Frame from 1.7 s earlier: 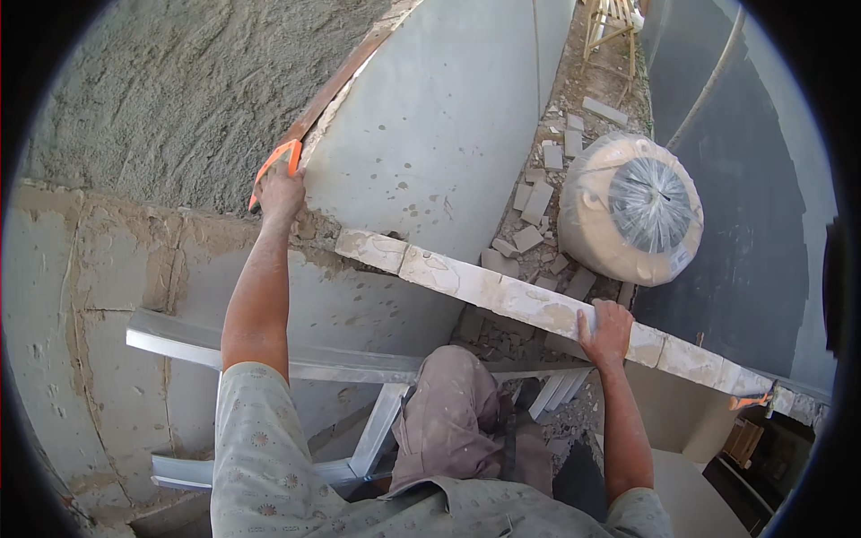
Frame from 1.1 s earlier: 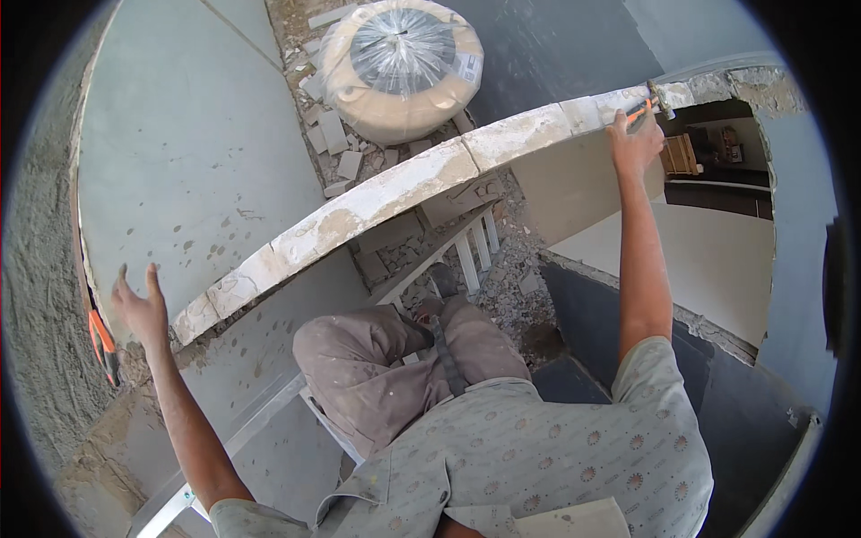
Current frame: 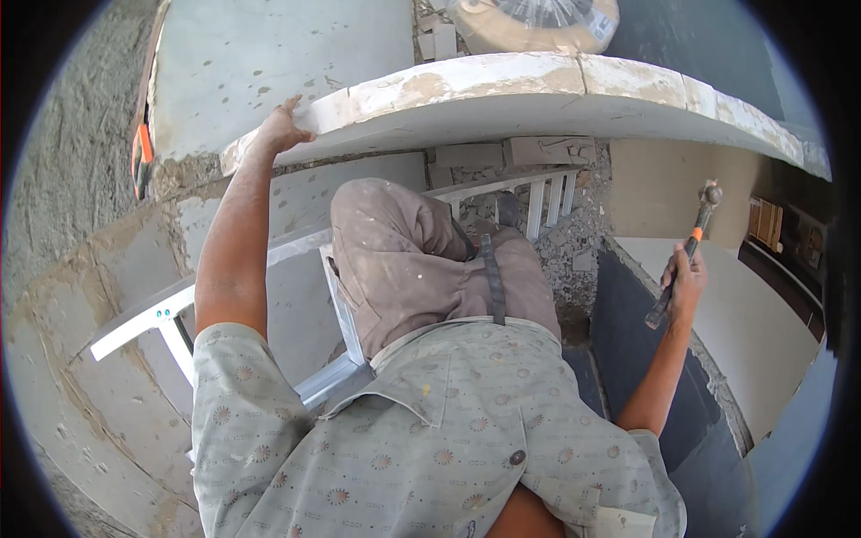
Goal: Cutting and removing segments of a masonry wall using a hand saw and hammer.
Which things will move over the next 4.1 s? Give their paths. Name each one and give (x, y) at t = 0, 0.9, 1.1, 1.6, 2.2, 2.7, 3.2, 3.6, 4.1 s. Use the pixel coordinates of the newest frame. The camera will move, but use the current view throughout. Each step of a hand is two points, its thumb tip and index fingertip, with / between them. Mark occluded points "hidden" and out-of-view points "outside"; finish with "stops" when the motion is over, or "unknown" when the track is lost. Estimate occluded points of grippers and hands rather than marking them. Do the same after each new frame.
hammer with orange and black handle: (693, 242) (555, 158) (551, 175) (541, 192) (602, 144) (703, 114) (713, 105) stops
long white masonry block: (424, 98) (424, 98) (424, 98) (424, 98) (422, 83) (432, 76) (428, 79) (407, 92) (402, 60)
left hand: (310, 139)/(300, 98) (416, 116)/(413, 66) (414, 113)/(416, 68) (413, 110)/(422, 69) (407, 94)/(413, 49) (403, 95)/(407, 48) (405, 92)/(408, 48) (397, 105)/(394, 59) (385, 70)/(386, 29)
right hand: (680, 244)/(678, 248) (565, 184)/(573, 167) (565, 187)/(571, 170) (562, 203)/(555, 179) (605, 165)/(613, 152) (694, 102)/(700, 114) (670, 59)/(713, 62) (548, 82)/(523, 39) (550, 49)/(520, 8)

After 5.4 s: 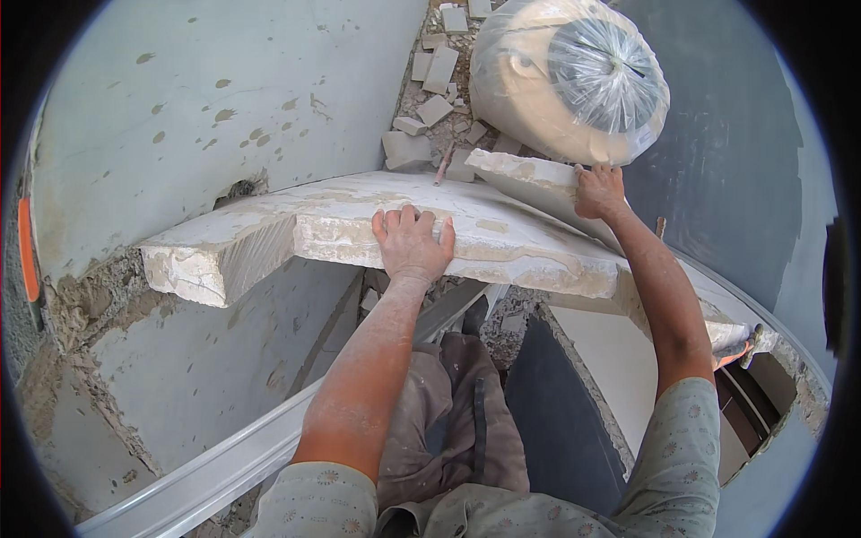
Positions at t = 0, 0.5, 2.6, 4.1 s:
long white masonry block: (545, 186) (507, 156) (480, 147) (480, 147)
left hand: (446, 225)/(429, 222) (451, 227)/(433, 225) (444, 227)/(429, 221) (484, 285)/(456, 255)
right hand: (587, 205)/(582, 172) (509, 141)/(520, 132) (539, 240)/(556, 221) (663, 296)/(682, 280)

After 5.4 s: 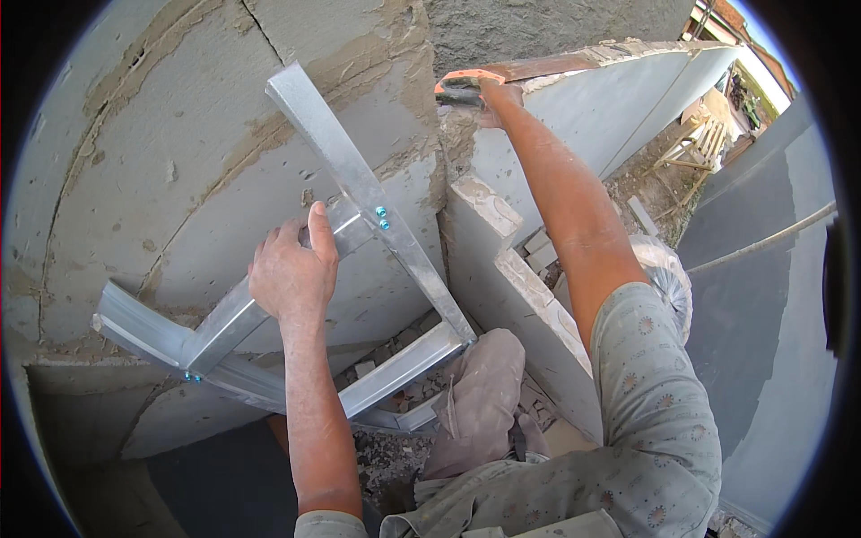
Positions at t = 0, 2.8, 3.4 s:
hand saw with orange handle: (514, 71) (590, 320) (530, 333)
left hand: (315, 210)/(295, 230) (252, 155)/(217, 132) (274, 170)/(222, 152)
right hand: (479, 83)/(499, 95) (588, 348)/(591, 339) (535, 360)/(532, 346)

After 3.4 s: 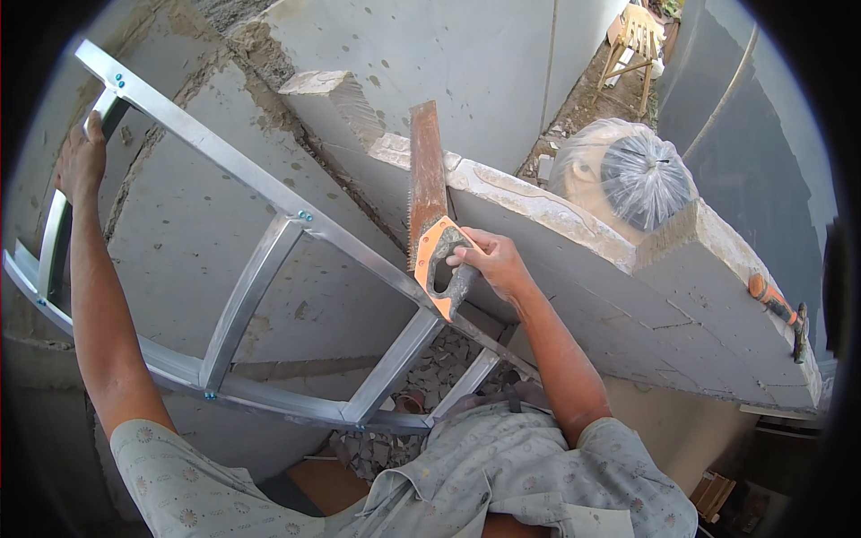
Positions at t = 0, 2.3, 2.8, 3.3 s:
hand saw with orange handle: (430, 202) (394, 185) (405, 208) (398, 178)
right hand: (463, 243)/(456, 231) (434, 201)/(433, 212) (438, 215)/(437, 224) (435, 192)/(435, 200)

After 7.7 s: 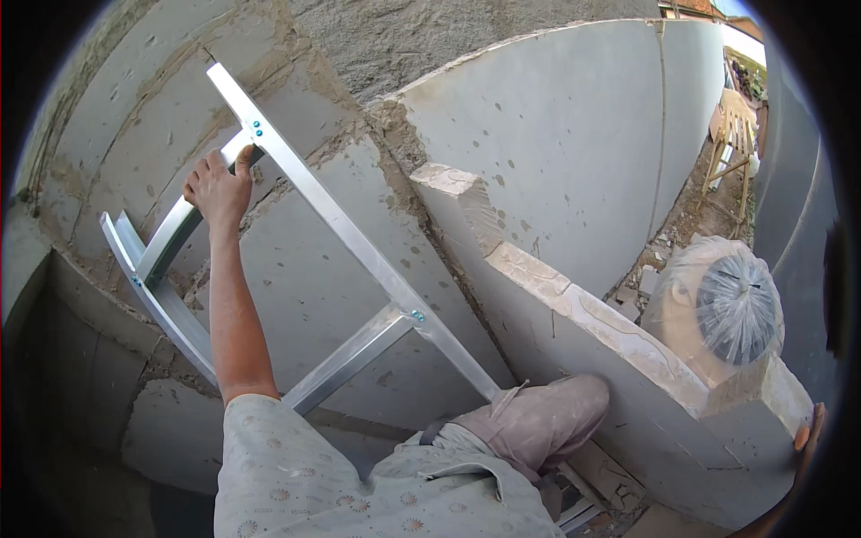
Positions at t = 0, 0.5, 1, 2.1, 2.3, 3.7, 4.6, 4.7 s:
hammer with orange and black handle: hidden hidden hidden (492, 291) (479, 262) (643, 360) stops
short white masonry block: (455, 204) (455, 204) (455, 204) (471, 212) (474, 210) (540, 201) (601, 273) (610, 269)
left hand: (248, 150)/(214, 156) (332, 243)/(332, 251) (419, 223)/(419, 188) (437, 204)/(470, 173) (436, 203)/(470, 173) (522, 213)/(511, 169) (533, 249)/(522, 249) (531, 250)/(520, 252)

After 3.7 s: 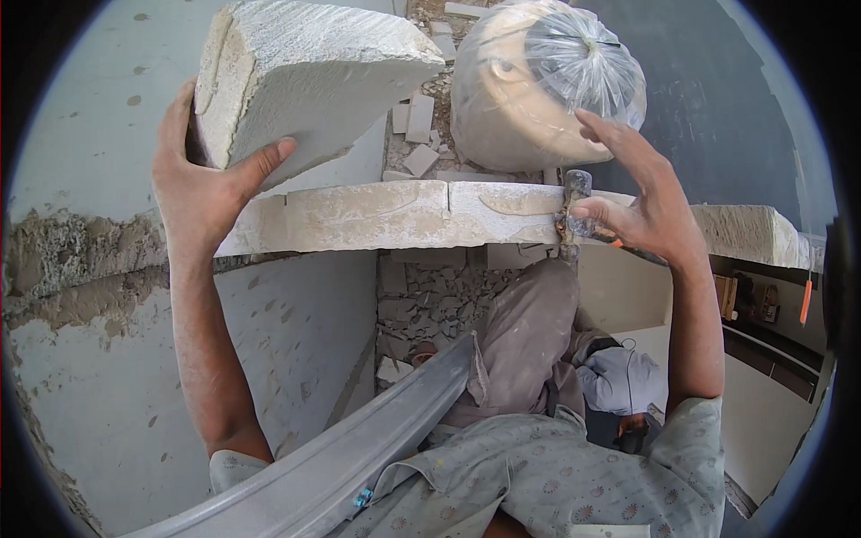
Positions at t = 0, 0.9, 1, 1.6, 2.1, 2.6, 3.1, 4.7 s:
hammer with orange and black handle: (603, 231) (603, 231) (603, 231) (603, 231) (603, 231) (603, 231) (611, 227) (628, 277)
short white masonry block: (299, 91) (443, 120) (455, 109) hidden hidden hidden hidden hidden
left hand: (286, 143)/(208, 85) (334, 167)/(312, 174) (329, 170)/(310, 178) (333, 164)/(315, 176) (329, 161)/(313, 178) (330, 159)/(313, 176) (374, 187)/(352, 174) outside/(221, 504)
right hand: (562, 211)/(569, 114) (469, 131)/(463, 75) (478, 122)/(480, 67) unknown

